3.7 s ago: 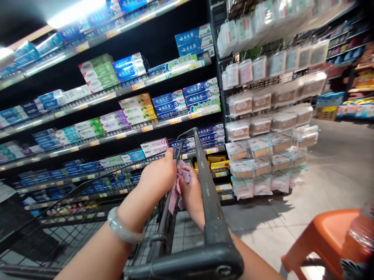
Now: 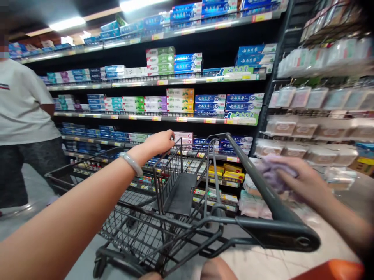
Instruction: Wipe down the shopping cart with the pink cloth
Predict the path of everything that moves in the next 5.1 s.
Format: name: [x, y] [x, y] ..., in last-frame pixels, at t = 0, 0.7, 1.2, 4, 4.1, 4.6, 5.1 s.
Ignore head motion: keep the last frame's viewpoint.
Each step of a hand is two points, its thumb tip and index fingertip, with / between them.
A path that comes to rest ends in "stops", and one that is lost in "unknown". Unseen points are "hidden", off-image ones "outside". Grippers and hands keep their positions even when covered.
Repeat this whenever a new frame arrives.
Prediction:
pink cloth: [275, 171] [160, 150] [151, 168] hidden [163, 140] [157, 149] [157, 155]
black wire shopping cart: [155, 202] [140, 206] [138, 210] [138, 152] [137, 151] [137, 148] [148, 148]
left hand: [172, 143]/[174, 140] [153, 138]/[155, 142] [152, 138]/[153, 139] [151, 150]/[153, 144] stops
right hand: [272, 168]/[264, 162] [155, 141]/[156, 142] [146, 159]/[146, 154] unknown

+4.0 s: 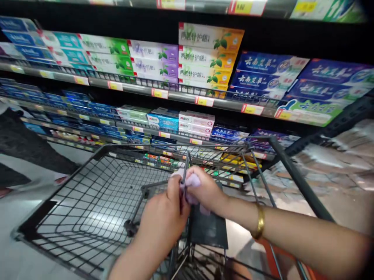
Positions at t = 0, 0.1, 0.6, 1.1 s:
pink cloth: hidden [192, 169] [191, 201] [194, 213]
black wire shopping cart: [161, 210] [158, 208] [156, 200] [173, 195]

